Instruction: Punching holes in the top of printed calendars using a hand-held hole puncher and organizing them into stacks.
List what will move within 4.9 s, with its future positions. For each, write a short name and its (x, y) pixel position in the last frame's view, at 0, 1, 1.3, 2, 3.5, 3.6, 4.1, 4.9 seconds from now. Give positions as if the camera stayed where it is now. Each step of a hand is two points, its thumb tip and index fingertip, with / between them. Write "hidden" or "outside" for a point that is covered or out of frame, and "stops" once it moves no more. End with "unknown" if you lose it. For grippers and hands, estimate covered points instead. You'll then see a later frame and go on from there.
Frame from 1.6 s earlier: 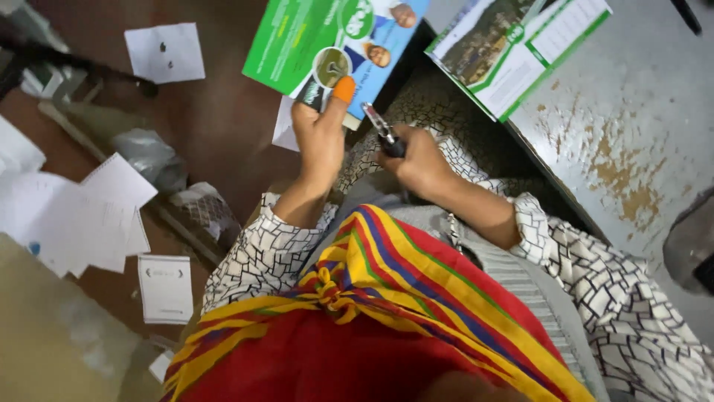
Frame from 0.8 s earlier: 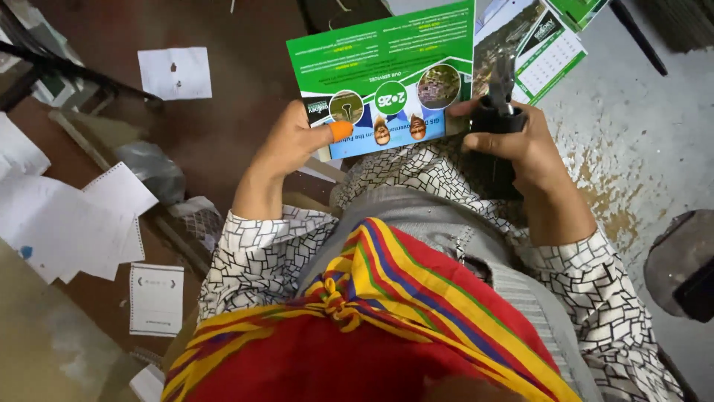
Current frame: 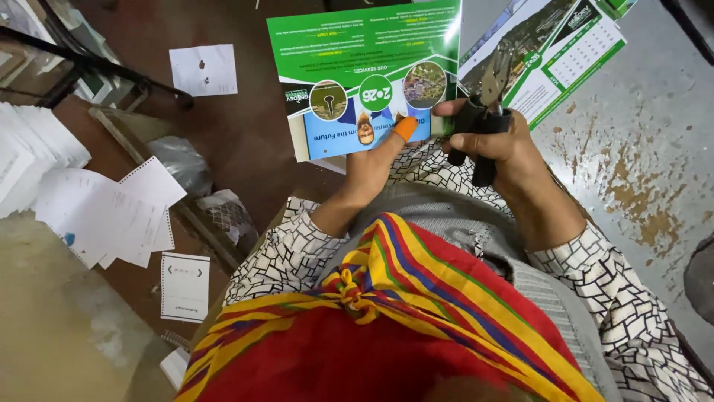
black-handled metal hole puncher: (483, 117) (420, 144) (416, 143) (413, 143) (451, 161) (515, 164) (666, 183) (670, 216)
green 2026 desk calendar: (366, 76) (318, 73) (319, 75) (321, 76) (301, 47) (326, 41) (541, 91) (572, 58)
left hand: (395, 124)/(390, 96) (372, 118)/(357, 86) (373, 117)/(357, 90) (371, 117)/(358, 92) (367, 81)/(339, 53) (376, 88)/(360, 66) (491, 105)/(518, 61) (536, 57)/(557, 28)
right hand: (447, 142)/(442, 108) (406, 160)/(414, 155) (401, 159)/(412, 154) (398, 157)/(411, 154) (441, 179)/(461, 162) (496, 183)/(530, 165) (664, 192)/(704, 197) (611, 170)/(586, 170)

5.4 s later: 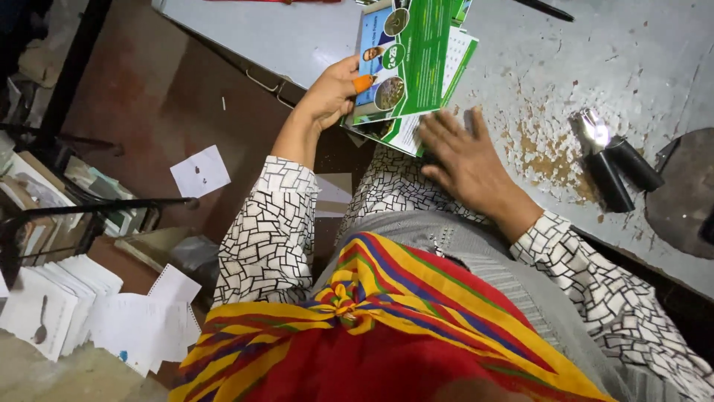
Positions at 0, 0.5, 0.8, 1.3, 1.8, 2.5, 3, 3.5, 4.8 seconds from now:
green 2026 desk calendar: (404, 54) (415, 83) (420, 84) (419, 55) (428, 84) (477, 82) (466, 70) (459, 75) (583, 28)
left hand: (374, 81)/(381, 56) (382, 94)/(386, 63) (372, 107)/(367, 78) (360, 65)/(351, 31) (405, 102)/(394, 79) (464, 82)/(473, 61) (399, 65)/(398, 41) (403, 92)/(392, 58) (505, 28)/(496, 16)
right hand: (425, 169)/(418, 124) (434, 178)/(423, 168) (434, 143)/(417, 140) (452, 119)/(454, 94) (439, 90)/(450, 71) (442, 104)/(458, 81) (510, 63)/(542, 52) (489, 78)/(507, 59) (660, 63)/(672, 44)

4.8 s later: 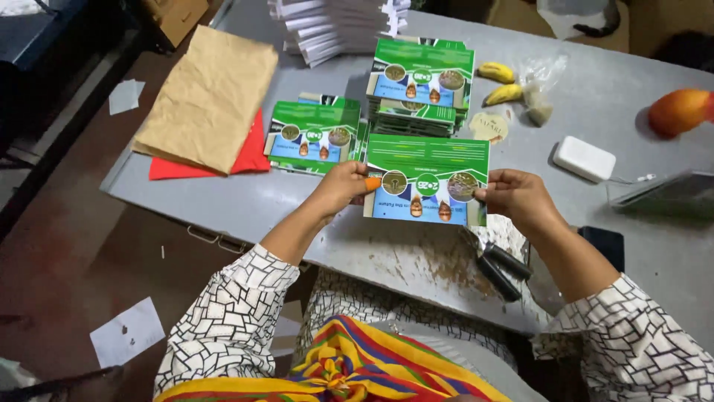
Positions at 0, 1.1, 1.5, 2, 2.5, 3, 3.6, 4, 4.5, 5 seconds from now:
green 2026 desk calendar: (426, 180) (435, 92) (425, 75) (422, 76) (426, 96) stops
left hand: (378, 184)/(373, 175) (359, 53)/(362, 31) (352, 98)/(373, 51) (354, 100)/(373, 52) (311, 111)/(308, 99) (301, 158)/(301, 136) (292, 157)/(297, 136) stops
right hand: (479, 195)/(482, 182) (472, 118)/(474, 111) (453, 96)/(461, 90) (458, 90)/(459, 90) (443, 208)/(439, 196) (374, 165)/(361, 157) (357, 142)/(360, 148) (347, 149)/(347, 151) (356, 158)/(347, 148) (352, 133)/(360, 140)

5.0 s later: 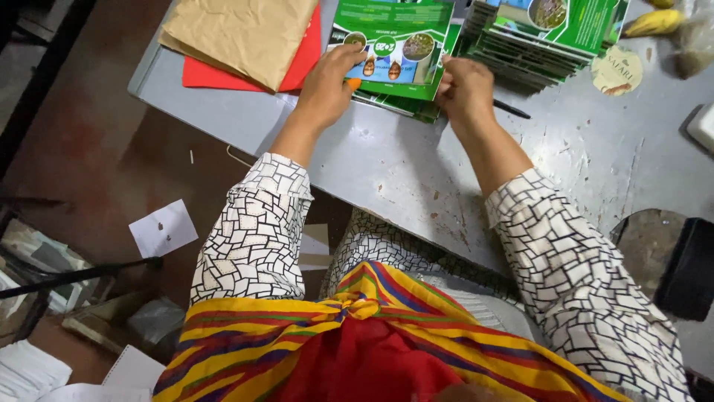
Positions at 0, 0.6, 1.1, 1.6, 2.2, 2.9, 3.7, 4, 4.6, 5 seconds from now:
green 2026 desk calendar: (388, 47) (405, 162) (448, 260) (436, 262) (424, 288) (405, 273) (414, 260) (420, 255) (446, 242) (465, 255)
calendar pages with tree photo: hidden hidden hidden hidden hidden hidden hidden hidden (397, 255) (437, 274)
left hand: (352, 80)/(365, 52) (331, 144)/(326, 122) (367, 197)/(370, 190) (385, 208)/(375, 198) (368, 203)/(363, 182) (370, 244)/(374, 224) (411, 264)/(410, 250) (409, 257)/(406, 249) (392, 255)/(393, 236) (419, 274)/(423, 256)
right hand: (442, 58)/(453, 69) (451, 169)/(450, 153) (457, 199)/(477, 189) (434, 217)/(455, 207) (467, 212)/(487, 166) (461, 233)/(465, 219) (458, 234)/(454, 220) (462, 232)/(457, 219) (466, 233)/(463, 218) (476, 242)/(474, 228)

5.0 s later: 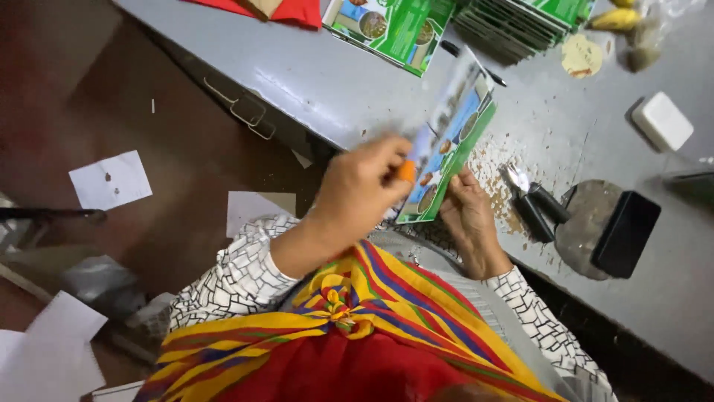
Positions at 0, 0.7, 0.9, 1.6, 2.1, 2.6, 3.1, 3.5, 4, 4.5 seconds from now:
green 2026 desk calendar: (452, 154) (468, 151) (460, 154) (473, 164) (472, 159) (482, 157) (486, 166) (502, 176) (505, 169) (468, 169)
calendar pages with tree photo: (441, 117) (394, 125) (401, 110) stops
calendar pages with hillside town photo: hidden hidden hidden (459, 155) (451, 148) (428, 130) (419, 139) (407, 132) stops
left hand: (406, 175)/(414, 150) (341, 128)/(337, 112) (416, 163)/(422, 148) (446, 173)/(438, 170) (446, 177)/(451, 164) (403, 136)/(407, 126) (426, 132)/(422, 118) (469, 163)/(472, 163) (456, 160)/(466, 149) (425, 153)/(430, 135)
right hand: (453, 175)/(452, 163) (482, 183)/(484, 173) (476, 182)/(478, 173) (477, 186)/(477, 175) (480, 183)/(479, 175) (500, 190)/(503, 179) (504, 196)/(511, 189) (502, 188)/(529, 177) (499, 193)/(518, 175) (485, 199)/(494, 187)

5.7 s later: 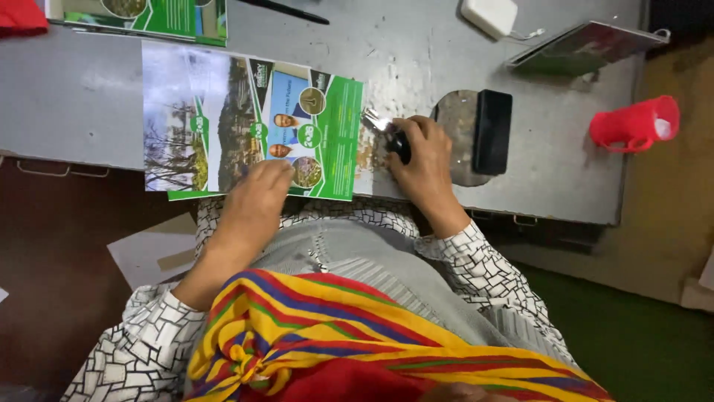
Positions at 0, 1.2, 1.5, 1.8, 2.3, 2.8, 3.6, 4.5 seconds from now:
black-handled metal hole puncher: (394, 137) hidden hidden (433, 103) stops
black pen: (288, 10) (288, 10) (288, 10) outside (350, 174) (376, 222) (323, 199) (331, 175)
left hand: (280, 188)/(293, 174) (268, 198)/(281, 196) (277, 194)/(281, 193) (276, 197)/(289, 182) (295, 219)/(295, 176) (283, 204)/(296, 172) (263, 185)/(267, 170) (244, 183)/(271, 172)
right hand: (394, 156)/(396, 122) (301, 109)/(288, 79) (296, 34)/(281, 7) (287, 17)/(282, 6) (331, 164)/(342, 157) (348, 217)/(334, 204) (298, 207)/(296, 192) (315, 185)/(321, 189)

